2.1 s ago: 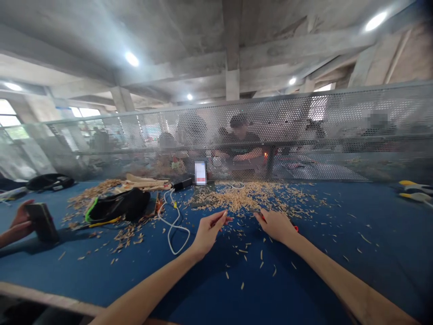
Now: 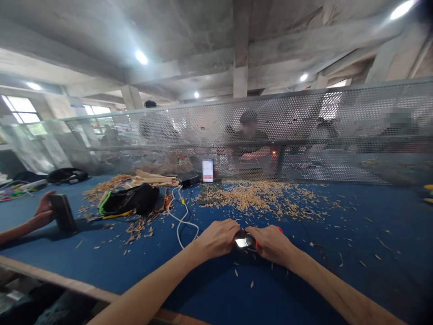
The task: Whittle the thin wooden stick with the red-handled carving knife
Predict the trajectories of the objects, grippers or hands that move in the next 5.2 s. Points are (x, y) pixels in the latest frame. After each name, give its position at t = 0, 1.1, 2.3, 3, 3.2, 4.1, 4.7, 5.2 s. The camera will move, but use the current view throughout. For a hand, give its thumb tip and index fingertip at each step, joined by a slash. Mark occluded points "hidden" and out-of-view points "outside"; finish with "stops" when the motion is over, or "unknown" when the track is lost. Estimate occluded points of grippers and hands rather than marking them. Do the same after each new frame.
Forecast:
thin wooden stick: (240, 234) (237, 231) (237, 230) (238, 234) (237, 231) (234, 226) (231, 225) (237, 230)
red-handled carving knife: (252, 243) (255, 229) (247, 235) (281, 200) (269, 210) (249, 234) (248, 227) (245, 237)
left hand: (234, 237)/(240, 237) (248, 235)/(241, 236) (251, 254)/(234, 241) (255, 249)/(233, 242) (255, 249)/(234, 239) (244, 224)/(229, 238) (241, 239)/(232, 231) (248, 253)/(239, 246)
right hand: (257, 239)/(247, 235) (248, 228)/(246, 222) (243, 234)/(246, 236) (273, 203)/(275, 204) (268, 209)/(269, 212) (242, 235)/(244, 231) (246, 227)/(248, 232) (240, 238)/(244, 241)

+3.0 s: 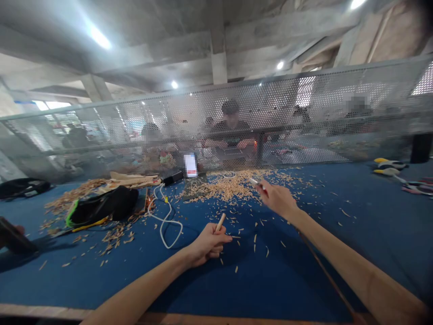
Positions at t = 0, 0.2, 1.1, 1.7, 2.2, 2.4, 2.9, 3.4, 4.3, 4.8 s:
thin wooden stick: (219, 227) (218, 223) (215, 219) (212, 219) (218, 222) (219, 222) (219, 221) (218, 221) (216, 222) (217, 228)
red-handled carving knife: (260, 187) (249, 199) (232, 224) (230, 218) (227, 227) (227, 228) (232, 224) (234, 218) (228, 227) (257, 195)
left hand: (235, 238)/(215, 234) (235, 238)/(216, 232) (223, 216)/(212, 231) (223, 231)/(215, 223) (229, 243)/(221, 237) (231, 245)/(222, 239) (235, 239)/(217, 232) (234, 233)/(216, 229) (233, 237)/(216, 232) (233, 238)/(215, 234)
right hand: (253, 191)/(254, 191) (248, 198)/(250, 200) (225, 226)/(226, 222) (228, 218)/(230, 223) (223, 230)/(227, 232) (223, 232)/(227, 233) (227, 227)/(232, 223) (229, 219)/(235, 216) (223, 228)/(229, 229) (252, 197)/(257, 201)

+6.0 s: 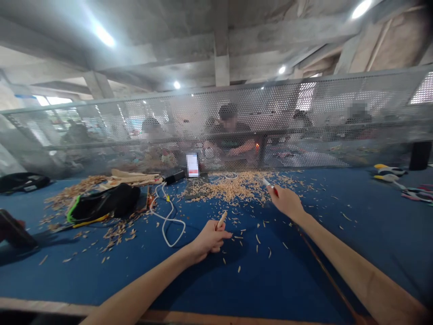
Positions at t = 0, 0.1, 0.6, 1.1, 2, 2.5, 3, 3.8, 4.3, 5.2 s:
red-handled carving knife: (271, 188) (265, 190) (235, 224) (243, 209) (255, 198) (235, 222) (254, 196) (274, 191) (261, 201) (235, 220)
left hand: (237, 238)/(218, 230) (237, 237)/(218, 229) (235, 242)/(218, 231) (235, 237)/(219, 229) (230, 241)/(220, 228) (230, 245)/(227, 232) (231, 230)/(222, 229) unknown
right hand: (265, 188)/(270, 195) (262, 192)/(266, 199) (232, 220)/(238, 220) (241, 209)/(245, 213) (252, 198)/(256, 204) (228, 226)/(235, 223) (253, 196)/(256, 204) (268, 189)/(274, 197) (254, 198)/(261, 201) (230, 221)/(231, 222)

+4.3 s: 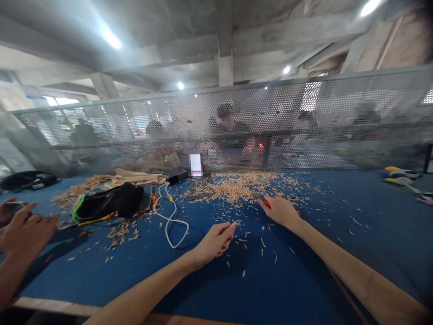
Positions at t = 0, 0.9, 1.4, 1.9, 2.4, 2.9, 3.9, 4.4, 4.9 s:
thin wooden stick: (231, 227) (224, 224) (226, 223) (228, 222) (231, 220) stops
red-handled carving knife: (266, 203) (240, 223) (240, 223) (241, 223) (240, 226) (252, 206) (247, 219) (281, 193) (242, 224)
left hand: (238, 222)/(230, 236) (232, 222)/(226, 229) (227, 237)/(229, 228) (233, 229)/(231, 226) (235, 223)/(232, 232) (233, 222)/(231, 232) (234, 222)/(231, 229) (234, 224)/(233, 228) (236, 229)/(236, 234)
right hand: (259, 200)/(266, 204) (234, 224)/(235, 225) (235, 223)/(236, 225) (235, 223)/(235, 225) (234, 227)/(233, 227) (247, 207)/(248, 210) (239, 221)/(246, 221) (275, 191)/(278, 193) (238, 226)/(240, 228)

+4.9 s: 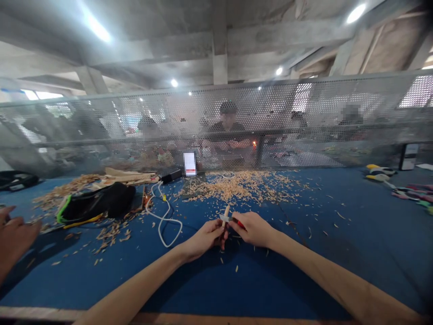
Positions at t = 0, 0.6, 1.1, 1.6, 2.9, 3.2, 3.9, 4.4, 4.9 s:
thin wooden stick: (225, 217) (222, 212) (212, 205) (210, 208) hidden (216, 203) (223, 207) stops
red-handled carving knife: (235, 221) (265, 193) (254, 202) (246, 204) (245, 210) (237, 210) (231, 222) (232, 219) (237, 216)
left hand: (229, 225)/(229, 230) (228, 222)/(225, 221) (215, 211)/(208, 213) (212, 209)/(209, 210) unknown
right hand: (231, 223)/(233, 225) (261, 191)/(264, 196) (251, 201)/(250, 198) (244, 204)/(240, 197) (240, 209)/(244, 215) (234, 212)/(234, 212) (227, 223)/(227, 221) (229, 221)/(231, 221) (231, 216)/(234, 218)

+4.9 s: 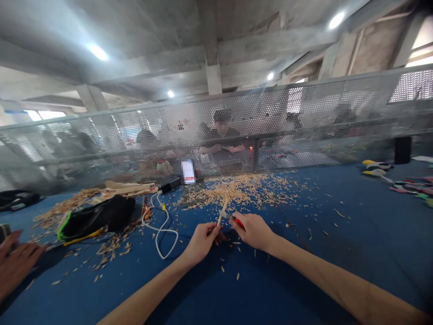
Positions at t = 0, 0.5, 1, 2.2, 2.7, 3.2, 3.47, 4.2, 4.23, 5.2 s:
red-handled carving knife: (237, 221) (233, 226) (234, 224) (235, 228) (231, 228) (233, 224) (233, 224) (236, 225) (238, 222) (237, 229)
left hand: (224, 225)/(224, 234) (225, 227)/(225, 236) (223, 224)/(223, 234) (225, 233)/(223, 241) (225, 234)/(218, 244) (223, 227)/(220, 236) (223, 224)/(222, 230) (222, 225)/(219, 237) (221, 225)/(218, 238) (218, 210)/(217, 221)
right hand: (231, 222)/(234, 224) (230, 227)/(234, 227) (231, 227)/(235, 225) (231, 228)/(225, 220) (228, 231)/(227, 227) (230, 226)/(234, 226) (230, 226)/(234, 225) (234, 221)/(241, 223) (237, 217)/(245, 221) (237, 232)/(232, 228)

